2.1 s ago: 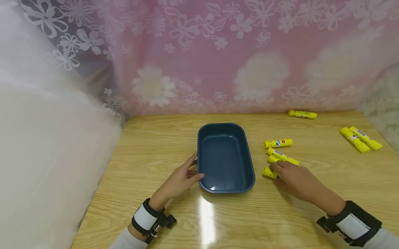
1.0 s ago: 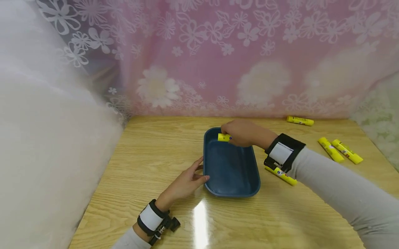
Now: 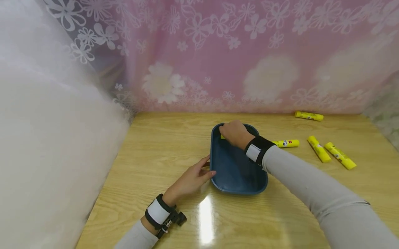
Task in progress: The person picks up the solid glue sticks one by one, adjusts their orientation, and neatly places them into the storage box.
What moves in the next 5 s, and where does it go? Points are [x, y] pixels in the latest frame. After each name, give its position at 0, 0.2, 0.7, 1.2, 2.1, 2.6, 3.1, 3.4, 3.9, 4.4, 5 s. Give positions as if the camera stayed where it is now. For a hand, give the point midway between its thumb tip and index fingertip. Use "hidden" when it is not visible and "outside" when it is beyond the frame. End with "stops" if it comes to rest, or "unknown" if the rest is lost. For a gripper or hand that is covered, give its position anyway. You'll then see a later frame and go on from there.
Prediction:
yellow glue stick: [291, 168] [291, 168] [291, 168] [291, 168] [288, 169] [287, 156] [270, 137] [253, 132] [235, 131] [228, 142] [232, 143]
right hand: [230, 135] [230, 134] [230, 134] [251, 127] [283, 169] [283, 157] [268, 139] [253, 135] [236, 133] [228, 141] [236, 141]

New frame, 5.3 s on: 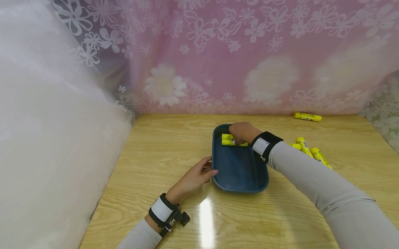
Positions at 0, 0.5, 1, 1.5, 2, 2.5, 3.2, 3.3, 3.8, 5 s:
yellow glue stick: [292, 161] [292, 161] [292, 161] [292, 168] [291, 169] [282, 148] [235, 146] stops
right hand: [239, 141] [240, 139] [269, 141] [281, 164] [280, 165] [273, 145] [236, 145] stops

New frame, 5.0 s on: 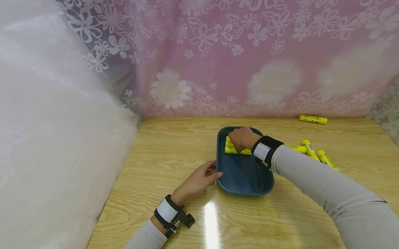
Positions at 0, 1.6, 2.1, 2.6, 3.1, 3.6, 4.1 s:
yellow glue stick: [327, 161] hidden hidden [320, 147] [269, 144] [240, 148] [238, 156]

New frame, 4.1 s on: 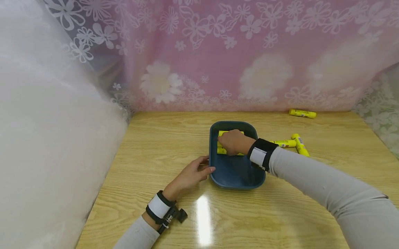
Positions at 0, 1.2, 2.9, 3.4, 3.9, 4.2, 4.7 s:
yellow glue stick: [231, 151] [234, 149] [239, 148] stops
yellow glue stick: [300, 145] [300, 145] hidden hidden [300, 128] [281, 127] [246, 143]

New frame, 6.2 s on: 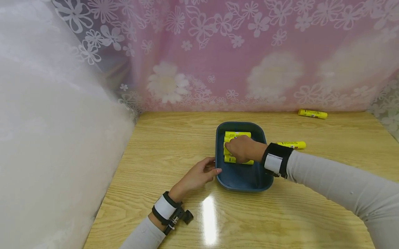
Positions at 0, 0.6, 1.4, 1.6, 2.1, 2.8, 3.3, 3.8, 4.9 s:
yellow glue stick: [291, 145] [291, 145] [291, 145] [290, 145] [291, 145] [266, 143] [242, 165] [241, 168] hidden
right hand: [235, 156] [237, 157] [284, 138] [287, 145] [288, 147] [263, 146] [241, 165] [239, 167] unknown

